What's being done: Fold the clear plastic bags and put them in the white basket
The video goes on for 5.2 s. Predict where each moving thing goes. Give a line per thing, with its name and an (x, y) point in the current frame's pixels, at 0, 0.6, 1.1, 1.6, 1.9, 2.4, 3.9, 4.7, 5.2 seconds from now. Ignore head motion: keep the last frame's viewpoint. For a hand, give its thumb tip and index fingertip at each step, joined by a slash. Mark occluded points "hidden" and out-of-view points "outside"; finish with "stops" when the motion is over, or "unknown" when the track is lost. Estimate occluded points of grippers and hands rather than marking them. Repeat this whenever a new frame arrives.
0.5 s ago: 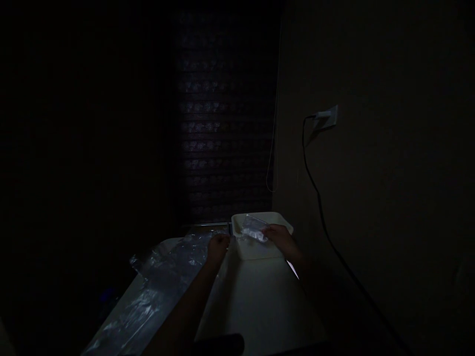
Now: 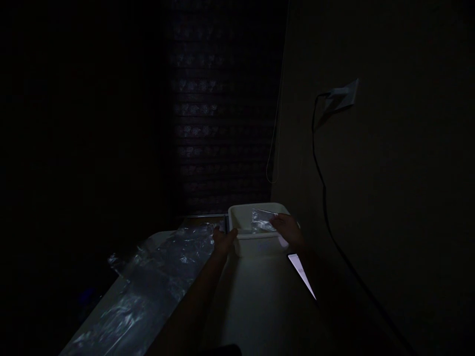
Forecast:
folded clear plastic bag: (263, 221) (256, 239) (251, 245) (253, 244) (246, 243) (246, 242) hidden hidden hidden
clear plastic bag: (199, 251) (199, 251) (199, 251) (199, 251) (199, 251) (199, 251) (199, 251) (199, 251) (204, 260)
right hand: (271, 220)/(273, 226) (263, 238)/(269, 242) (258, 245)/(255, 240) (256, 237)/(254, 237) (247, 254)/(243, 259) (244, 258)/(243, 261) unknown

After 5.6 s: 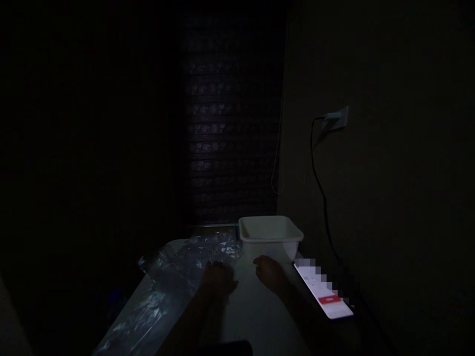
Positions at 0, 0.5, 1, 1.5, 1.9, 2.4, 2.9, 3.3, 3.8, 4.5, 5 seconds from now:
clear plastic bag: (219, 265) (224, 268) (238, 274) (255, 269) (262, 268) (262, 273) (263, 258) (261, 287) (266, 302) (265, 304) (260, 304)
left hand: (235, 281)/(230, 277) (227, 269)/(229, 271) (245, 258)/(246, 255) (237, 242)/(236, 247) (242, 251)/(241, 256) (235, 251)/(235, 255) (231, 255)/(236, 253) (231, 287)/(228, 299) (274, 330)/(267, 301) (281, 349)/(277, 318) outside/(280, 324)
right hand: (259, 269)/(252, 265) (260, 267)/(253, 257) (251, 255)/(247, 257) (270, 243)/(267, 240) (277, 238)/(274, 238) (281, 241)/(280, 247) (294, 264)/(284, 256) (290, 292)/(281, 294) (279, 324)/(268, 300) (277, 317)/(266, 293) (274, 292)/(265, 279)

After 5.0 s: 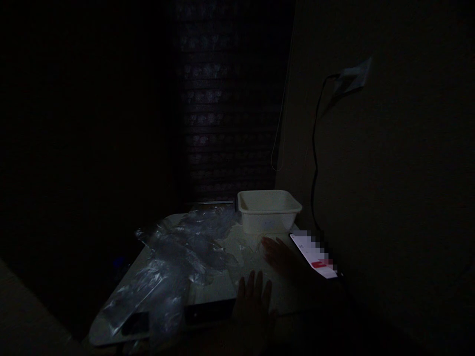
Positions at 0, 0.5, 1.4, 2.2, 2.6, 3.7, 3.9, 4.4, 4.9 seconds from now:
clear plastic bag: (256, 268) (256, 270) (259, 271) (258, 271) (258, 272) (257, 273) (256, 275) (254, 278) (260, 278)
left hand: (278, 312)/(273, 284) (283, 328)/(276, 291) (270, 275)/(262, 259) (246, 247)/(240, 236) (251, 269)/(248, 251) (229, 264)/(224, 282) (240, 301)/(240, 323) (248, 306)/(248, 324) (244, 304)/(242, 312)
right hand: (269, 259)/(261, 247) (265, 253)/(258, 243) (268, 259)/(261, 250) (268, 257)/(261, 247) (261, 264)/(257, 249) (254, 264)/(250, 251) (252, 259)/(247, 247) (233, 256)/(224, 252) (249, 251)/(245, 253)

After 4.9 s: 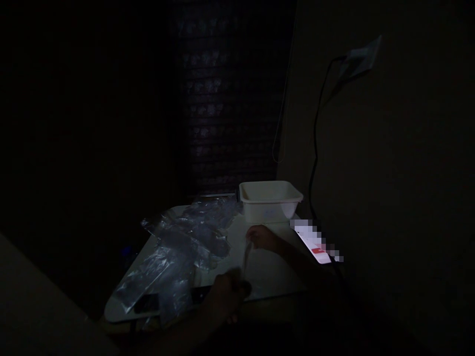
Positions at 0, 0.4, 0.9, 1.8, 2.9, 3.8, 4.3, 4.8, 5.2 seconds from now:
left hand: (246, 286)/(245, 294) (244, 299)/(250, 293) (248, 285)/(247, 269) unknown
right hand: (251, 239)/(247, 241) (261, 243)/(258, 245) (266, 243)/(261, 248) (247, 252)/(249, 233) (272, 241)/(269, 239) (279, 228)/(278, 221) unknown

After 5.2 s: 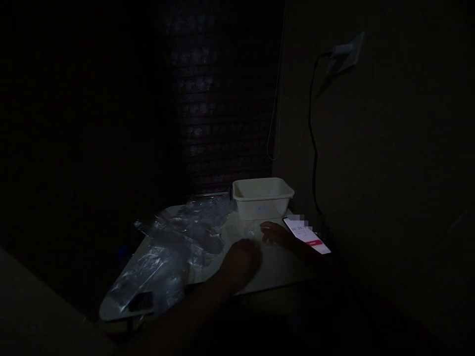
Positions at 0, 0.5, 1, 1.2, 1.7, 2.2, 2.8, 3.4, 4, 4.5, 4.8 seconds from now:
clear plastic bag: (256, 251) (256, 251) (256, 252) (257, 252) (257, 252) (257, 253) (258, 254) (256, 253) (256, 241) (251, 235) (250, 234)
left hand: (260, 257)/(259, 253) (260, 257)/(262, 241) (253, 256)/(251, 243) (255, 255)/(256, 239) (255, 254)/(251, 242) (257, 256)/(254, 243) (254, 258)/(251, 243) (241, 305)/(247, 257) (241, 245)/(245, 256) (237, 246)/(235, 248) (236, 247)/(231, 255)
right hand: (262, 230)/(259, 228) (269, 238)/(262, 240) (268, 239)/(262, 241) (268, 239)/(262, 241) (264, 241)/(261, 240) (264, 240)/(260, 237) (268, 238)/(267, 228) (277, 236)/(269, 231) (281, 248)/(268, 239) (269, 242)/(266, 246) (270, 241)/(267, 245)

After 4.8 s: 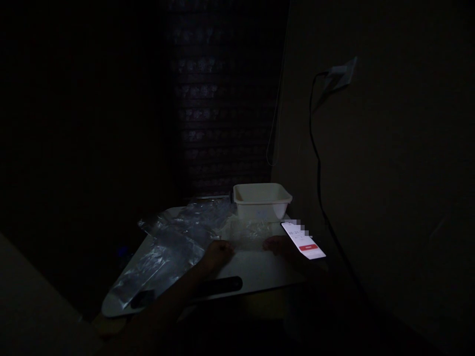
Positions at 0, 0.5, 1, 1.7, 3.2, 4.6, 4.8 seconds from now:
clear plastic bag: (249, 236) (250, 241) (250, 243) (250, 245) stops
left hand: (236, 249)/(231, 257) (238, 249)/(233, 254) (238, 253)/(235, 253) (234, 255)/(233, 251) (234, 250)/(237, 246) (245, 256)/(237, 243) (245, 255)/(238, 243)
right hand: (269, 244)/(265, 248) (265, 244)/(264, 254) (266, 247)/(264, 255) (266, 244)/(262, 239) (266, 244)/(261, 241) (245, 249)/(238, 241) (244, 254)/(241, 241)

